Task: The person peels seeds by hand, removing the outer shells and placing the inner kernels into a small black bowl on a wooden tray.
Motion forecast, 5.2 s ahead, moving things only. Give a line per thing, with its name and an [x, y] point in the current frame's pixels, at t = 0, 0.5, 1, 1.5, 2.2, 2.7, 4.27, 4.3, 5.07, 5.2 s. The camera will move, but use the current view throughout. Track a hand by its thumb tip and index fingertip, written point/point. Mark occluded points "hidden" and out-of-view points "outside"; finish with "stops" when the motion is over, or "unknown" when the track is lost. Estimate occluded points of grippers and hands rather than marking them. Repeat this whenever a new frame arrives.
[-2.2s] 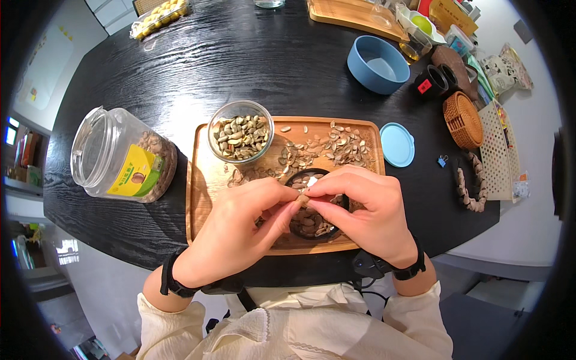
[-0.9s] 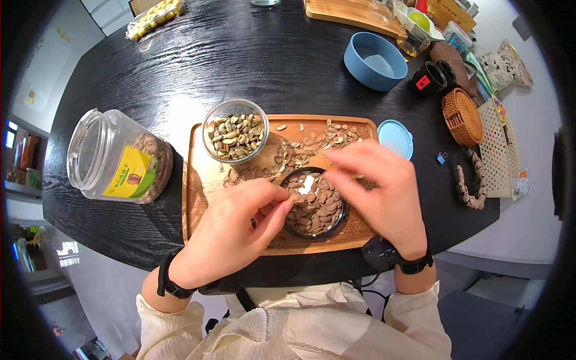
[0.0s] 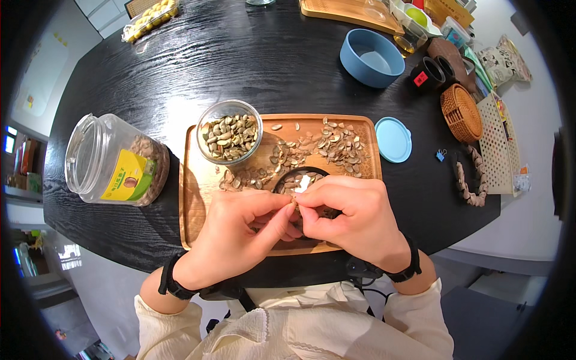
brown pumpkin seed: [295, 203] [298, 202] [302, 219] hidden hidden hidden hidden hidden hidden hidden
left hand: [289, 212]/[298, 204] [290, 207]/[299, 205] [291, 226]/[298, 233] outside [276, 224]/[277, 205] [284, 206]/[281, 196] [249, 168]/[255, 151] [249, 169]/[256, 152] [272, 184]/[277, 169] [287, 199]/[291, 181]
right hand: [305, 213]/[297, 199] [304, 202]/[297, 194] [318, 216]/[310, 203] [341, 247]/[335, 233] [377, 306]/[360, 302] [328, 183]/[322, 178] [324, 201]/[319, 191] [326, 198]/[322, 187] [319, 199]/[322, 191] [321, 192]/[323, 182]

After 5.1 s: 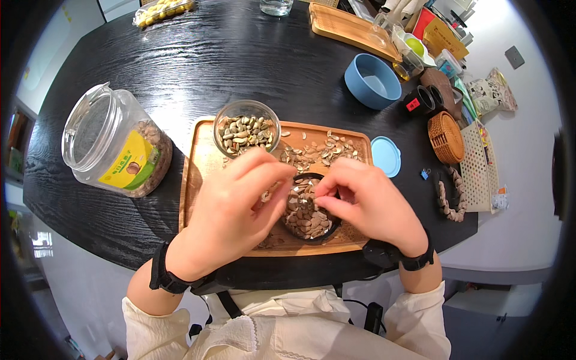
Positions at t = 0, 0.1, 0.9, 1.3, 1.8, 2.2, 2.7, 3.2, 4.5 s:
green pumpkin seed kernel: hidden hidden hidden hidden [312, 203] [307, 193] hidden hidden hidden
left hand: [281, 185]/[290, 170] [293, 201]/[300, 184] [236, 145]/[244, 129] [250, 155]/[262, 142] [298, 213]/[300, 198] [297, 203]/[299, 189] [232, 143]/[239, 128] [255, 160]/[262, 146] [236, 146]/[243, 130]
right hand: [320, 204]/[324, 197] [323, 197]/[325, 188] [313, 211]/[307, 201] [314, 207]/[314, 201] [315, 202]/[312, 201] [313, 193]/[307, 191] [315, 205]/[313, 195] [312, 203]/[315, 195] [303, 208]/[307, 201]

